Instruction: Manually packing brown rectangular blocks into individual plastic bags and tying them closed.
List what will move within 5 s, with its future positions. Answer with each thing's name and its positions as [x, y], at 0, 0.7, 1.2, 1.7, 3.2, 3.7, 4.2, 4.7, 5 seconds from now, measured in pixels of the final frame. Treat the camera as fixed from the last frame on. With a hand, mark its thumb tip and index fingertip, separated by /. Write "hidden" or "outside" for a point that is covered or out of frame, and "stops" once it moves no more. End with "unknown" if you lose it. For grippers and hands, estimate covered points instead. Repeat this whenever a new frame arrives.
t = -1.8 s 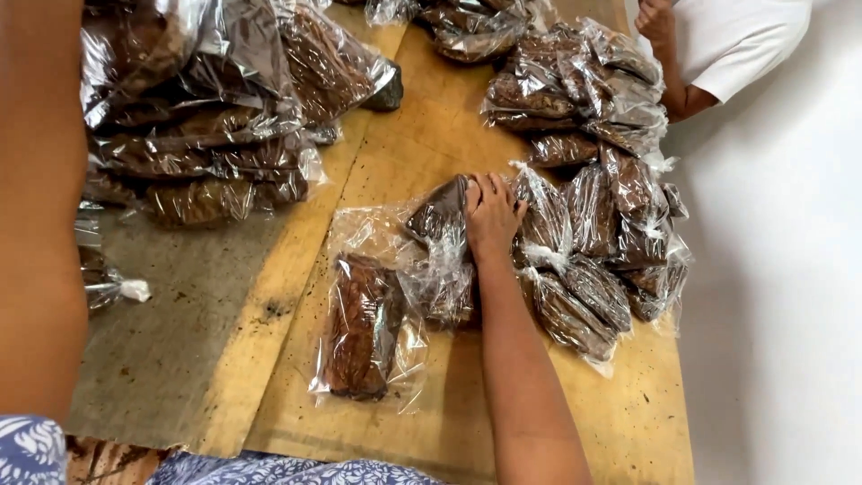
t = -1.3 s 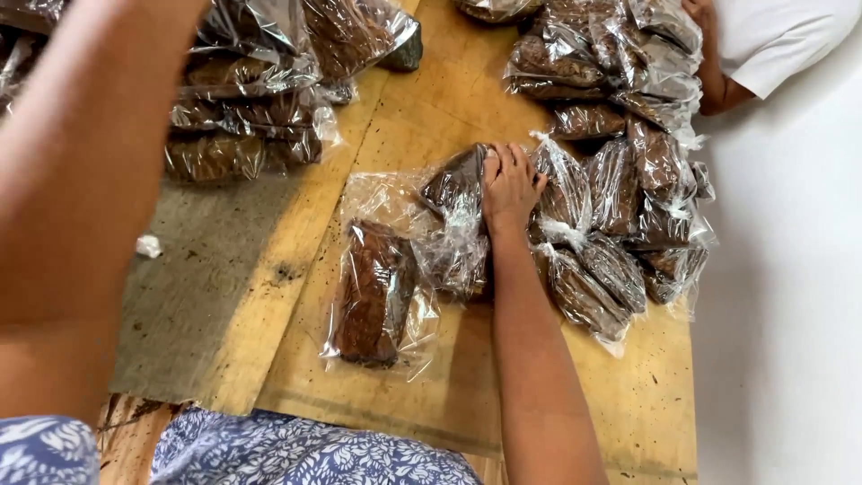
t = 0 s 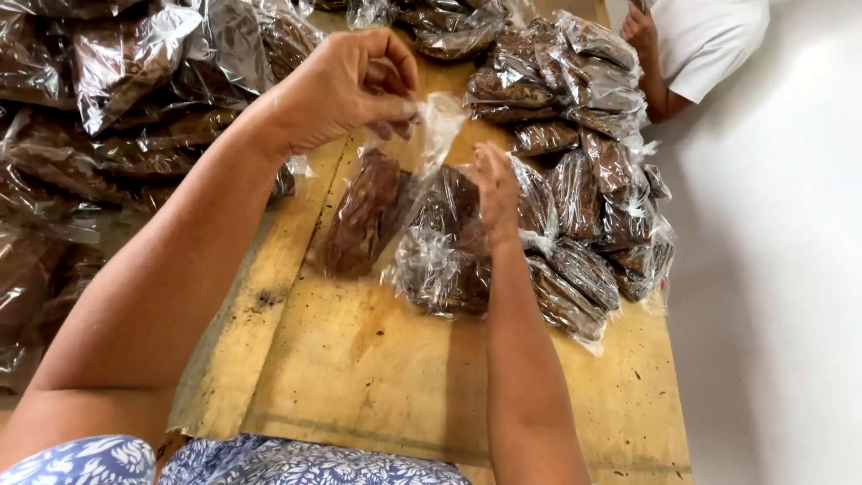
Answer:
brown block in clear plastic bag: [364, 213] [430, 114] [370, 174] [376, 167] [487, 130] [496, 134] [485, 136] [466, 141] [441, 146]
left hand: [402, 113]/[405, 93] [456, 157]/[420, 53] [366, 103]/[381, 130] [368, 121]/[373, 134] [430, 175]/[423, 159] [439, 179]/[435, 170] [432, 163]/[427, 134] [433, 128]/[425, 116] [447, 159]/[430, 116]
right hand: [477, 156]/[468, 151] [473, 79]/[467, 95] [368, 156]/[376, 122] [407, 162]/[419, 156] [511, 130]/[508, 122] [524, 137]/[522, 128] [507, 130]/[513, 123] [517, 126]/[500, 116] [479, 113]/[472, 114]

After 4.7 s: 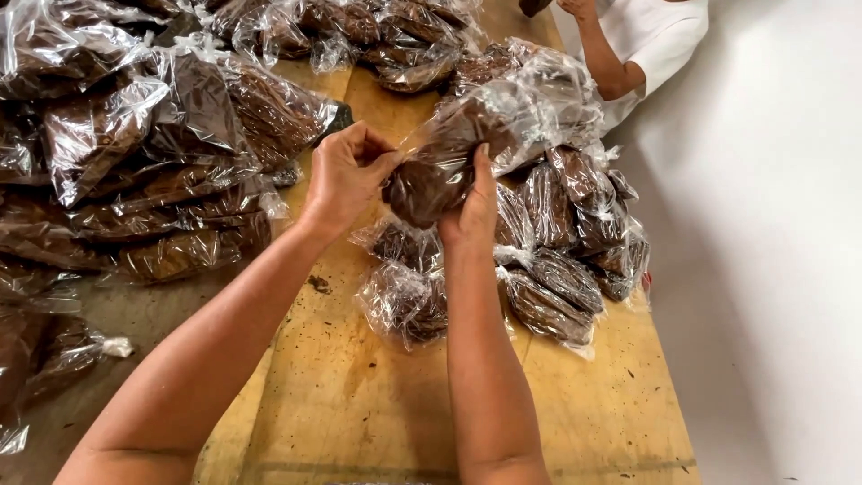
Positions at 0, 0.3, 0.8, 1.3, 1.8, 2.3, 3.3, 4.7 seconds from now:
brown block in clear plastic bag: [435, 168] [412, 175] [404, 205] [390, 233] [354, 216] [348, 222] [352, 231] [348, 222]
left hand: [403, 160]/[394, 150] [418, 188]/[399, 149] [429, 217]/[414, 167] [410, 180]/[434, 183] [361, 171]/[362, 171] [363, 175]/[362, 176] [375, 183]/[362, 183] [370, 174]/[358, 182]
right hand: [480, 149]/[464, 142] [443, 142]/[438, 142] [461, 119]/[467, 117] [435, 75]/[421, 84] [335, 205]/[349, 171] [329, 217]/[345, 186] [342, 216]/[347, 184] [342, 217]/[347, 189]

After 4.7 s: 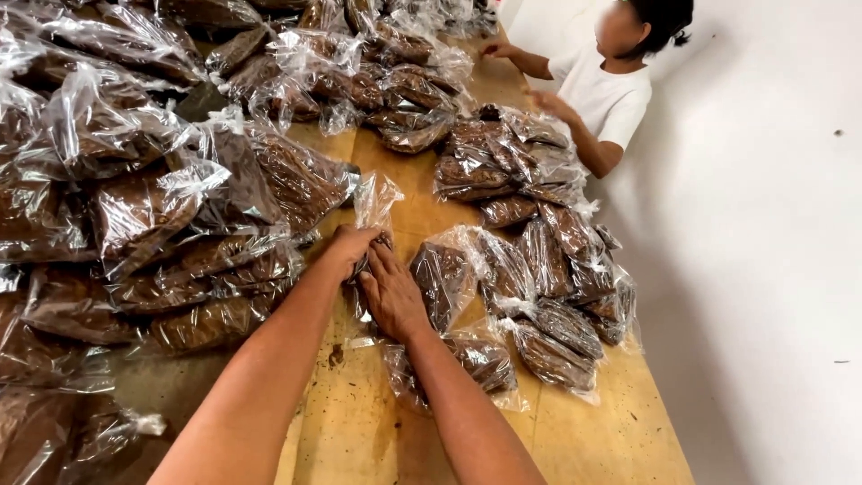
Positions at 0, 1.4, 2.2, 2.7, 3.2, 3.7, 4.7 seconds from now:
brown block in clear plastic bag: [366, 280] [402, 301] [387, 315] [381, 312] [365, 312] [364, 298] [408, 315]
left hand: [388, 235]/[373, 241] [442, 261]/[448, 258] [439, 268]/[436, 245] [426, 258]/[427, 275] [423, 259]/[427, 264] [419, 254]/[416, 264] [447, 244]/[452, 240]
right hand: [363, 276]/[365, 248] [413, 233]/[406, 212] [402, 220]/[387, 223] [460, 185]/[454, 179] [413, 266]/[382, 222] [446, 258]/[451, 273] [436, 251]/[432, 251]

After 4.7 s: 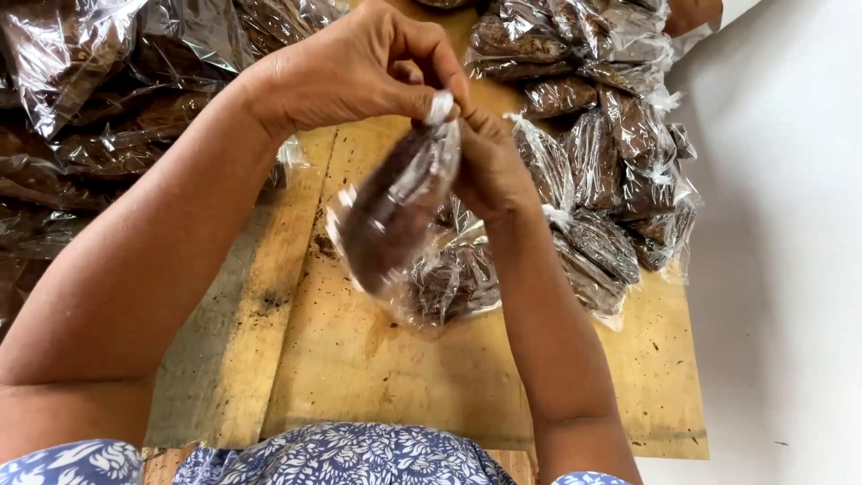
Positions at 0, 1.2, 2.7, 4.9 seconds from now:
brown block in clear plastic bag: [393, 209] [431, 123] [395, 141] hidden
left hand: [451, 112]/[458, 106] [427, 48]/[435, 38] [441, 111]/[437, 68] outside
right hand: [440, 126]/[435, 126] [428, 71]/[445, 61] [460, 74]/[461, 74] [418, 147]/[426, 125]

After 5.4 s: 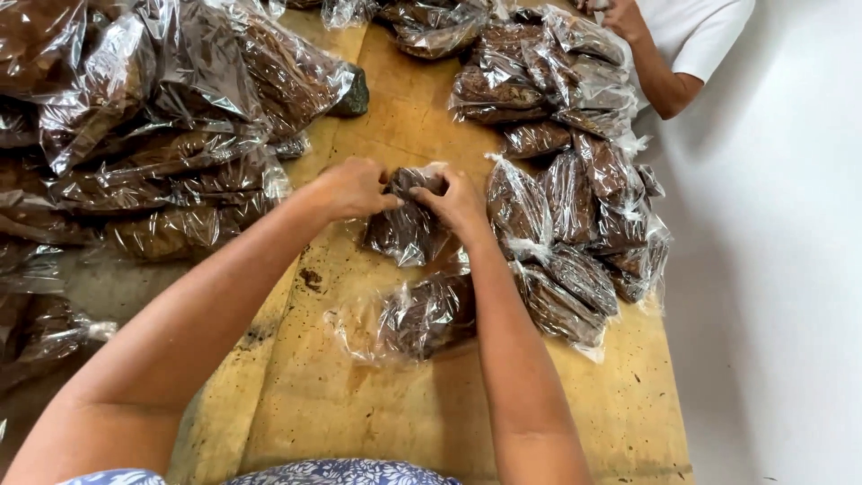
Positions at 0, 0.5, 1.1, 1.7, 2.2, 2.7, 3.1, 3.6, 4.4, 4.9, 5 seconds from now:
brown block in clear plastic bag: [408, 218] [397, 201] [392, 199] [427, 165] [449, 140] [424, 143] [421, 128] [441, 171] [396, 194] [389, 152] [390, 158]
left hand: [396, 218]/[383, 202] [411, 215]/[407, 191] [400, 202]/[406, 180] [390, 133]/[377, 137] [403, 184]/[403, 190] [402, 151]/[401, 144] [410, 153]/[407, 138] [419, 146]/[420, 108] [423, 168]/[428, 157] [398, 96]/[387, 86] [396, 99]/[385, 87]
right hand: [408, 195]/[426, 180] [447, 143]/[450, 147] [453, 182]/[457, 182] [450, 173]/[448, 155] [485, 157]/[485, 149] [534, 136]/[516, 141] [465, 138]/[462, 114] [499, 100]/[482, 103] [421, 134]/[432, 108] [403, 148]/[397, 128] [391, 151]/[382, 145]

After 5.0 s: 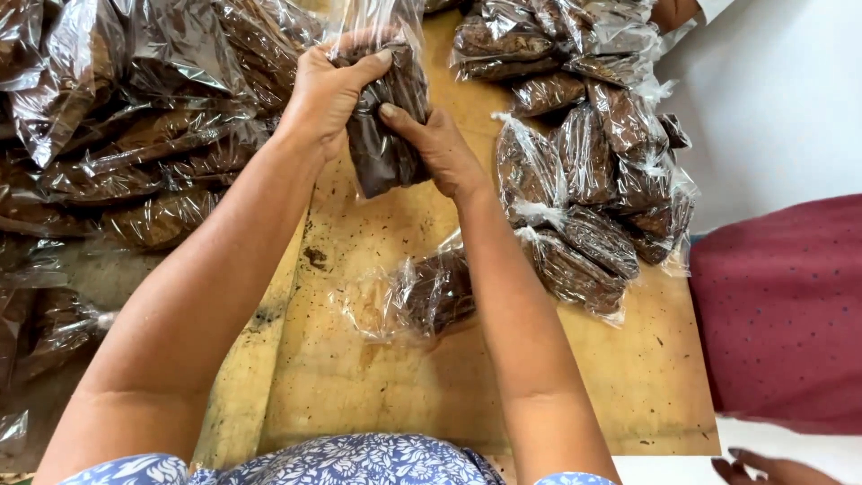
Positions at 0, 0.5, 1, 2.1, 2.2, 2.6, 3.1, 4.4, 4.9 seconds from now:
brown block in clear plastic bag: [385, 124] [379, 144] [376, 147] [374, 214] [358, 215] [318, 192] [313, 174] [431, 146] [413, 120]
left hand: [386, 57]/[374, 44] [372, 7]/[414, 30] [400, 65]/[415, 69] [439, 130]/[430, 154] [434, 139]/[400, 162] [409, 125]/[412, 160] [392, 107]/[365, 145] [430, 87]/[434, 77] [404, 31]/[403, 7]
right hand: [385, 116]/[377, 111] [381, 141]/[374, 134] [376, 145]/[366, 137] outside/[437, 18] outside [391, 153]/[338, 69] [426, 100]/[426, 127] [442, 66]/[443, 55] [448, 48]/[453, 30]

